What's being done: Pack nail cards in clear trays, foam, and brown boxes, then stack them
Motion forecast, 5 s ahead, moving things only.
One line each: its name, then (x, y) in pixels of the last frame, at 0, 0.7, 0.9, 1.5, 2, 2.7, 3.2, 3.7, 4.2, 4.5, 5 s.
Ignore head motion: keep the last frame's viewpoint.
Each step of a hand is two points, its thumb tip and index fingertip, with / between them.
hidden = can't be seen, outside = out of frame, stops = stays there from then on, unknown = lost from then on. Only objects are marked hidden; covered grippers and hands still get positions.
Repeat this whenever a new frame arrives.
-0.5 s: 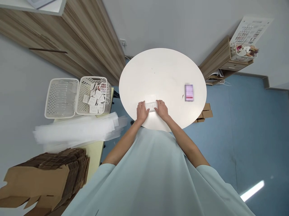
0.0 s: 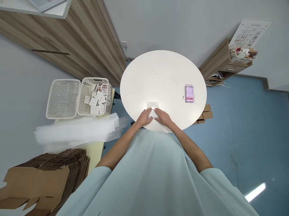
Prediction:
white foam-wrapped tray: (153, 113) (153, 110) (154, 109) (148, 110) (138, 114) stops
brown cardboard mailer box: (36, 187) (36, 187) (36, 187) (36, 187) (36, 187) (36, 187) (29, 193) (23, 197) (23, 200) outside (20, 184)
left hand: (152, 117)/(153, 109) (150, 112)/(149, 114) (150, 111)/(149, 113) (145, 114)/(144, 112) (133, 120)/(132, 117) (99, 148)/(104, 143) (63, 187)/(64, 183) (54, 187)/(65, 182) (47, 200)/(56, 187) outside (35, 206)/(27, 206)
right hand: (155, 118)/(153, 110) (157, 110)/(158, 112) (158, 109)/(159, 106) (151, 117)/(152, 116) (140, 120)/(141, 117) (125, 131)/(126, 128) (87, 174)/(88, 169) (68, 188)/(65, 182) (77, 183)/(76, 181) (56, 193)/(56, 187) (53, 178)/(80, 160)

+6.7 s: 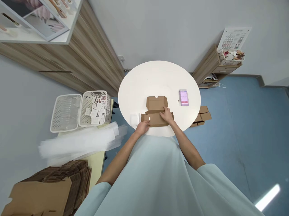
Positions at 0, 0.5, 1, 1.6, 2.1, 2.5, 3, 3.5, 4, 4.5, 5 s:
white foam-wrapped tray: (135, 119) (135, 119) (135, 119) (135, 119) (135, 119) (135, 119) (135, 119) (135, 119) (136, 119) (144, 115) (159, 117)
left hand: (148, 127)/(151, 126) (148, 123)/(149, 118) (144, 122)/(142, 120) (150, 120)/(148, 119) (149, 121)/(149, 122) (148, 121)/(149, 121) (148, 121)/(149, 121) (149, 121)/(149, 122) (137, 122)/(131, 122) (141, 118)/(139, 115) (155, 116)/(153, 112)
right hand: (160, 113)/(163, 107) (159, 126)/(162, 110) (159, 125)/(162, 110) (158, 127)/(161, 110) (161, 123)/(164, 110) (175, 123)/(174, 121) (166, 119)/(167, 119) (167, 119)/(167, 120) (167, 120)/(169, 122) (164, 118)/(164, 115) (162, 116)/(164, 112)

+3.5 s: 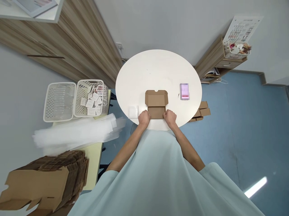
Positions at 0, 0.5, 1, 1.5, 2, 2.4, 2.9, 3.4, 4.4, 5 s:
white foam-wrapped tray: (133, 112) (134, 111) (143, 108) (158, 110) (158, 112) (157, 110) (157, 109) (157, 109) hidden hidden
brown cardboard mailer box: (157, 106) (157, 106) (157, 106) (157, 103) (157, 103) (156, 103) (155, 104) (156, 103) (155, 112) (154, 115)
left hand: (148, 114)/(148, 115) (135, 115)/(128, 114) (139, 110)/(137, 108) (154, 109)/(152, 105) (154, 113)/(154, 111) (154, 115)/(155, 112) (146, 102)/(140, 97) (147, 99)/(144, 91) (145, 120)/(147, 114) (146, 124)/(146, 116)
right hand: (166, 113)/(166, 114) (167, 113)/(168, 116) (163, 111)/(163, 108) (161, 109)/(163, 105) (161, 113)/(161, 110) (160, 114)/(160, 112) (164, 99)/(168, 94) (164, 96)/(167, 90) (165, 120)/(164, 115) (163, 123)/(161, 118)

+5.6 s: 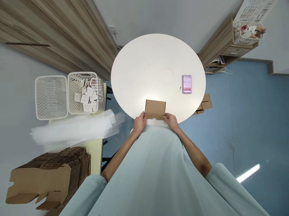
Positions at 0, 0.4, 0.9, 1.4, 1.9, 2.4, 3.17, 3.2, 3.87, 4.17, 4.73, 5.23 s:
brown cardboard mailer box: (155, 110) (155, 108) (156, 109) (158, 113) (158, 114) (158, 114) (163, 124) (164, 125) (193, 133) (208, 124) (215, 104) (201, 98)
left hand: (145, 117)/(147, 114) (147, 117)/(147, 112) (147, 113)/(147, 112) (147, 113)/(147, 114) (148, 118)/(147, 116) (148, 115)/(146, 114) (158, 131)/(155, 127) (159, 132)/(156, 128) (186, 140)/(183, 134) (202, 128)/(199, 124) (212, 109)/(208, 106) unknown
right hand: (165, 118)/(162, 116) (165, 117)/(163, 113) (167, 112)/(165, 111) (169, 111)/(169, 116) (168, 115)/(168, 117) (167, 113)/(168, 114) (174, 129)/(172, 126) (174, 129)/(173, 126) (204, 141)/(202, 137) (219, 131)/(216, 129) (225, 107)/(221, 107) (209, 100)/(207, 100)

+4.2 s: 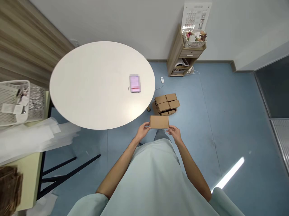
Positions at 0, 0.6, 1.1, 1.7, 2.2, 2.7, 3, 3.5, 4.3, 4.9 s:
brown cardboard mailer box: (159, 122) (172, 102) (165, 99) (161, 98) (161, 98) (161, 98) (161, 98) (161, 98) hidden hidden
left hand: (151, 127)/(151, 123) (168, 107)/(166, 105) unknown
right hand: (167, 127)/(168, 127) (180, 104)/(179, 104) (172, 99)/(171, 100) (167, 101)/(167, 101) (173, 98)/(172, 100) (179, 99)/(179, 102) (174, 102)/(175, 104) (133, 123)/(137, 122) (23, 140)/(42, 135) (4, 120)/(18, 119)

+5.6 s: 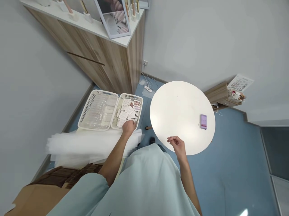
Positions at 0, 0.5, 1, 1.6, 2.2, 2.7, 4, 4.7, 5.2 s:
white card of press-on nails: (134, 121) (141, 121) (175, 127) (187, 129) (182, 127) (183, 129) (182, 129) (185, 131) (188, 131)
left hand: (135, 123)/(134, 126) (139, 121)/(137, 124) (173, 128)/(169, 131) (181, 126)/(186, 131) (183, 132)/(175, 125) (180, 130)/(175, 130) (183, 135)/(175, 127) (181, 131)/(177, 132) (182, 128)/(179, 132)
right hand: (170, 140)/(170, 141) (163, 133)/(163, 133) (183, 124)/(179, 126) (194, 124)/(190, 127) (188, 125)/(187, 128) (191, 127)/(189, 130) (189, 127)/(187, 131) (192, 128)/(189, 131) (196, 130)/(192, 132)

